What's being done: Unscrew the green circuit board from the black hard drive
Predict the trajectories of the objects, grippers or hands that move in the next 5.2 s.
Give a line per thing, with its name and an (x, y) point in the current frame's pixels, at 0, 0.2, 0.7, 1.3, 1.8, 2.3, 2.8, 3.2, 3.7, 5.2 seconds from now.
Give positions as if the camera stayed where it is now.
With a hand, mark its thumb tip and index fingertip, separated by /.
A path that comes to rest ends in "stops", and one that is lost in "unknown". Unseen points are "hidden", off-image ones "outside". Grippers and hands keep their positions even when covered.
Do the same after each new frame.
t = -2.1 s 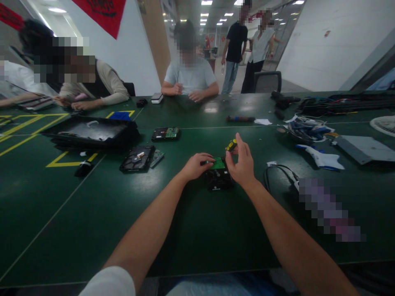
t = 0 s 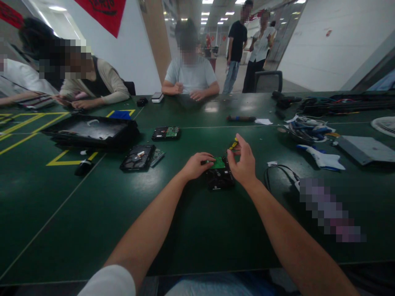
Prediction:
right hand: (229, 151)/(237, 134) (232, 149)/(235, 134) (236, 140)/(236, 138) (241, 138)/(235, 138) (239, 139)/(234, 141) (234, 142)/(233, 144) (235, 141)/(234, 144) (236, 141)/(232, 142) (235, 141)/(229, 142) (234, 142)/(232, 145)

